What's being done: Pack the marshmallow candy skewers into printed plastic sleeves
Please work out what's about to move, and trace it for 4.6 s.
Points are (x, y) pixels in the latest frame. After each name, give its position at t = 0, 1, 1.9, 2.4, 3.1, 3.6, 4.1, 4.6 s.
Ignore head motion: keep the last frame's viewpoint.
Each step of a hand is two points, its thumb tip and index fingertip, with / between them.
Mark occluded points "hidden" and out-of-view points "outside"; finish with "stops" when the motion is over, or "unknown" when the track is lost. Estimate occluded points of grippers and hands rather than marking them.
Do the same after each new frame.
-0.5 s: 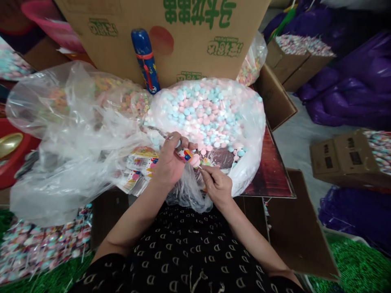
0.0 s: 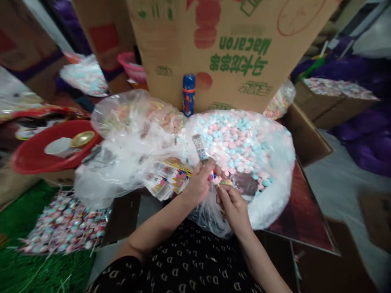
marshmallow candy skewer: (214, 178) (217, 178) (223, 173) (213, 175) stops
printed clear plastic sleeve: (203, 156) (205, 161) (218, 151) (205, 158) (204, 159) (209, 155) (202, 161) (205, 159)
left hand: (215, 158)/(214, 169) (221, 177)/(219, 164) (233, 172)/(228, 163) (212, 152)/(213, 156) (208, 152)/(212, 156) (220, 162)/(219, 161) (206, 151)/(207, 156) (205, 151)/(209, 151)
right hand: (218, 187)/(213, 188) (224, 192)/(217, 191) (233, 187)/(223, 186) (226, 190)/(217, 193) (228, 189)/(223, 186) (223, 187)/(216, 182) (223, 189)/(218, 187) (224, 185)/(217, 191)

